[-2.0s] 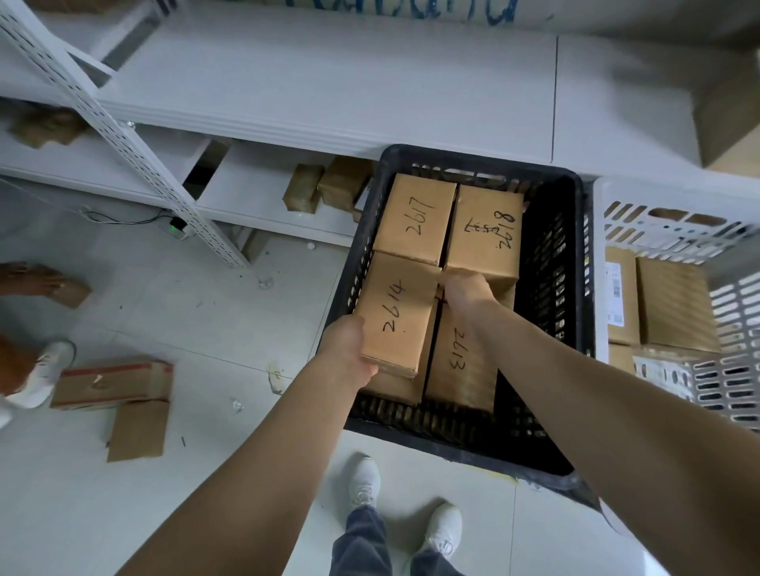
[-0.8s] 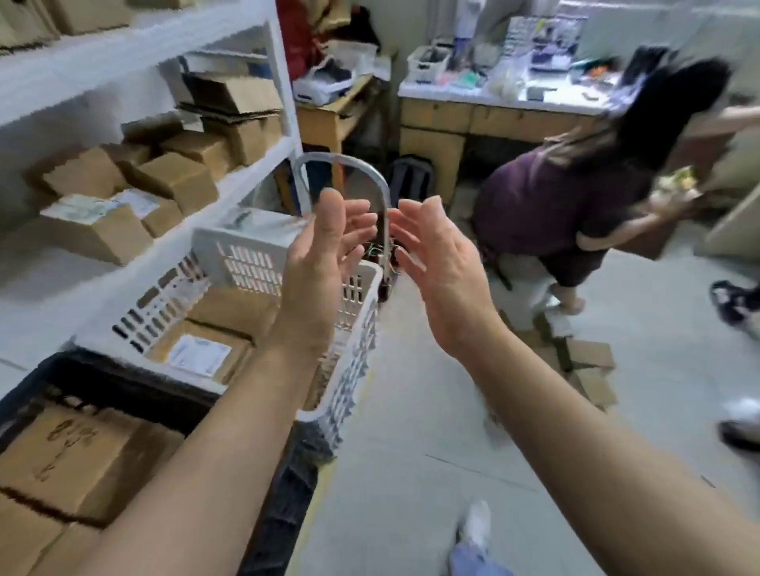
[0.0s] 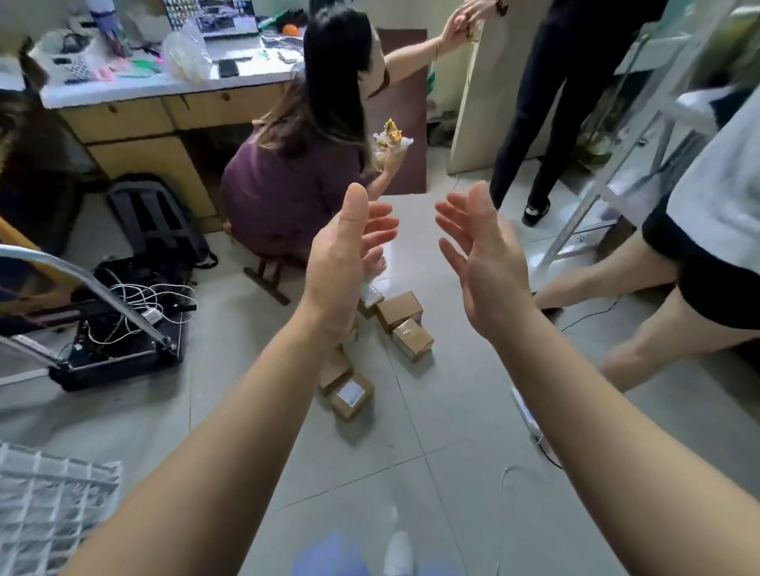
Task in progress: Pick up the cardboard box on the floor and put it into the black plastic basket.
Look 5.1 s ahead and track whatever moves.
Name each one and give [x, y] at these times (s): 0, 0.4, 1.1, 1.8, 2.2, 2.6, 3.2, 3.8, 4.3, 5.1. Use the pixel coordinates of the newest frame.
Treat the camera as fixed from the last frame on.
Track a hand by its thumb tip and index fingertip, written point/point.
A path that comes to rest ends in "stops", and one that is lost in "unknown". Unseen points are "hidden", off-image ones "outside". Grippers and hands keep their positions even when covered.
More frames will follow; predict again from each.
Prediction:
cardboard box marked 2616: [399, 310] [399, 310] [399, 310] [399, 310] [399, 308] [400, 292] [373, 227] [315, 186] [289, 211] outside
left hand: [353, 189]/[397, 212] [406, 138]/[434, 158] [390, 165]/[407, 177] [383, 277]/[388, 285] [382, 302]/[384, 308] [379, 287]/[384, 293] [331, 231]/[343, 241] [249, 181]/[267, 199] [254, 288]/[245, 256] outside
right hand: [474, 182]/[440, 194] [484, 148]/[463, 160] [442, 161]/[434, 173] [415, 268]/[415, 275] [410, 291]/[411, 302] [415, 274]/[415, 282] [399, 199]/[393, 213] [343, 141]/[339, 164] [274, 132]/[272, 187] outside

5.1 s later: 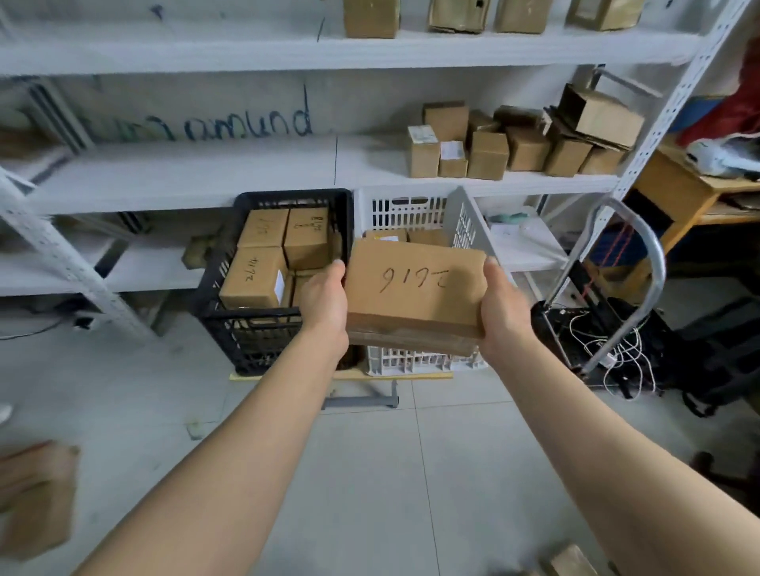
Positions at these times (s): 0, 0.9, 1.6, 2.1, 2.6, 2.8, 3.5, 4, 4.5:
cardboard box marked 2616: [416, 297] [289, 191] [287, 231] [289, 245] [283, 229] [286, 203] [286, 203] hidden hidden
left hand: [340, 263]/[350, 277] [241, 211]/[247, 221] [272, 269]/[267, 273] [279, 285]/[278, 284] [267, 255]/[269, 263] [268, 211]/[273, 220] [386, 102]/[399, 120] [556, 172]/[566, 208] outside
right hand: [487, 261]/[468, 281] [328, 170]/[325, 190] [307, 227]/[308, 229] [314, 253]/[329, 246] [305, 224]/[315, 227] [299, 190]/[307, 201] [427, 105]/[415, 124] [616, 214]/[589, 224] outside

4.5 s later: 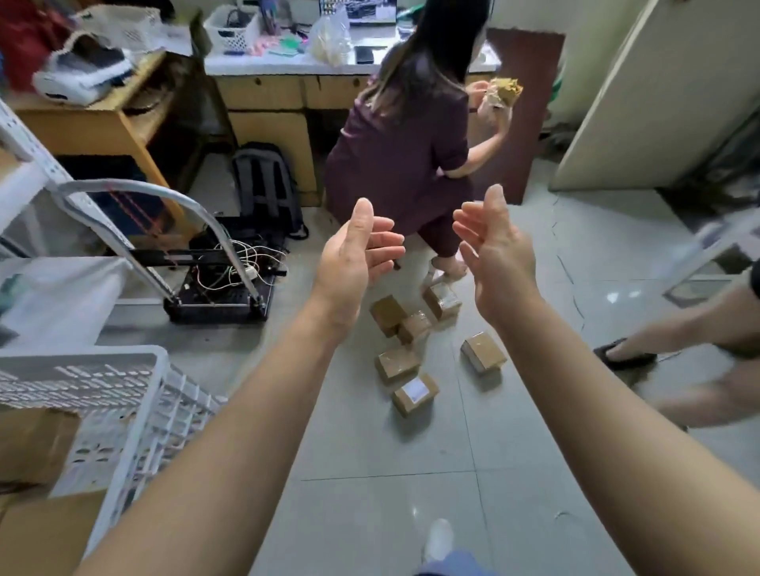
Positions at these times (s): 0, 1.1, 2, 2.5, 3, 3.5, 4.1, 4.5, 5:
small taped cardboard box with yellow-cornered label: [413, 328] [413, 328] [413, 328] [430, 341] [430, 310] [412, 240] [368, 159] [340, 155] [131, 273]
left hand: [362, 203]/[395, 229] [403, 169]/[417, 185] [399, 306]/[397, 315] [420, 333]/[412, 330] [414, 301]/[414, 306] [386, 221]/[394, 228] [334, 153]/[334, 147] [280, 160]/[291, 162] [80, 339]/[68, 312]
right hand: [491, 188]/[456, 208] [458, 177]/[447, 193] [419, 312]/[432, 321] [428, 321]/[447, 326] [439, 292]/[450, 300] [427, 210]/[429, 237] [383, 106]/[381, 159] [344, 100]/[339, 140] [120, 213]/[132, 235]

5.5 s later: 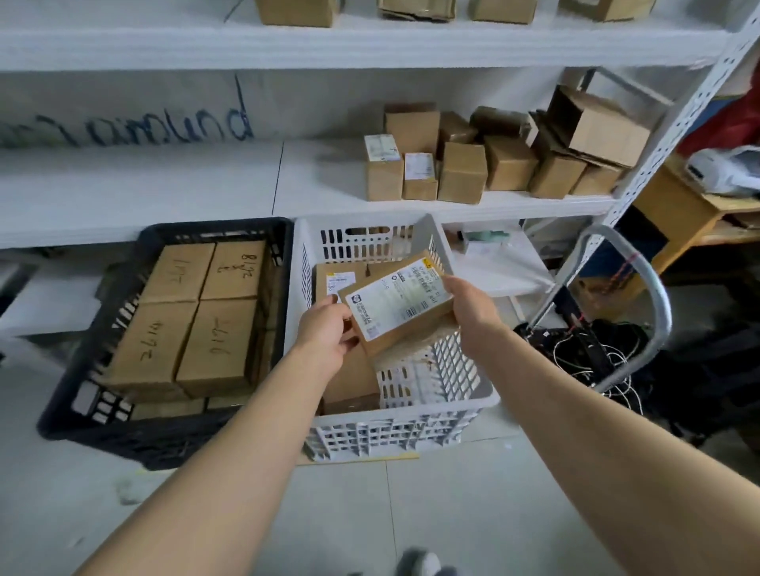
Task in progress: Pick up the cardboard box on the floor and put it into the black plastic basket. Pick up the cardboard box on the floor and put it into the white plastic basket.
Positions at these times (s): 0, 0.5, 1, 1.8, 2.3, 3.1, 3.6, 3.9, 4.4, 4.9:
small taped cardboard box with yellow-cornered label: [400, 309] [399, 287] [406, 324] [404, 341] stops
left hand: [345, 317]/[351, 297] [364, 296]/[368, 301] [372, 315]/[375, 314] [384, 332]/[384, 331] [382, 328]/[377, 323] [375, 234]/[381, 235] [439, 196]/[447, 201] [596, 250]/[605, 260] outside outside
right hand: [445, 280]/[432, 292] [418, 249]/[416, 252] [428, 297]/[431, 303] [444, 328]/[437, 325] [428, 327]/[426, 331] [418, 233]/[416, 247] [474, 207]/[457, 229] [634, 277]/[604, 294] outside unknown

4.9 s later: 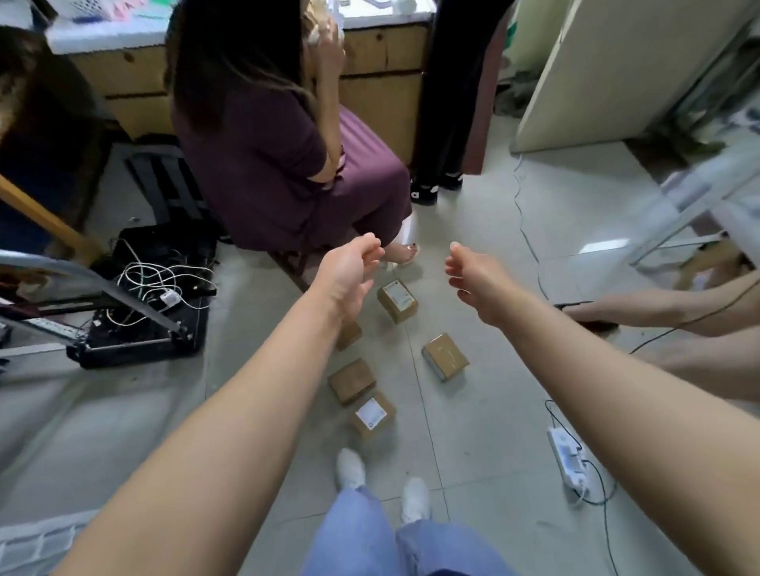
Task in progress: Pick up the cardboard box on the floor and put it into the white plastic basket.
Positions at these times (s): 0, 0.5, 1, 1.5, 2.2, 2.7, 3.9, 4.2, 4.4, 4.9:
small cardboard box with white shipping label: [444, 356] [444, 356] [444, 356] [445, 358] [449, 313] [408, 257] outside outside outside outside
left hand: [382, 245]/[396, 245] [444, 250]/[447, 257] [450, 320]/[450, 325] [439, 337]/[436, 341] [433, 286]/[429, 298] [372, 218]/[375, 243] outside outside outside outside
right hand: [451, 248]/[442, 269] [494, 275]/[491, 283] [487, 329]/[481, 343] [467, 353]/[461, 360] [484, 287]/[472, 297] [457, 218]/[443, 234] outside outside outside outside

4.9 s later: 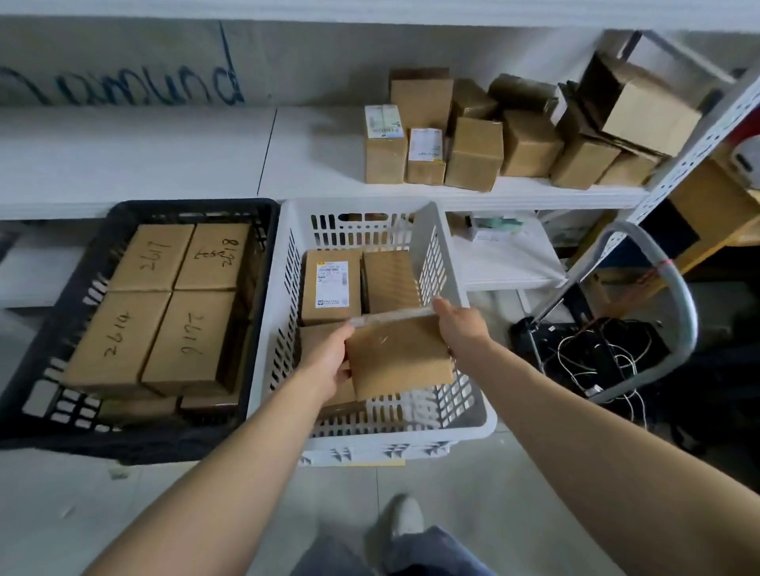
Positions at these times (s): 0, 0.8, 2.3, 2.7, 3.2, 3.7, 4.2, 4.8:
small cardboard box with white shipping label: [399, 353] [405, 375] [393, 373] [394, 370] [405, 377] [405, 377] [405, 377] hidden
left hand: [356, 329]/[358, 336] [373, 369]/[374, 369] unknown
right hand: [434, 297]/[441, 319] [424, 360]/[430, 361] [421, 365]/[421, 368] [419, 374]/[419, 364] [440, 275]/[429, 288] [615, 312]/[576, 320] outside outside

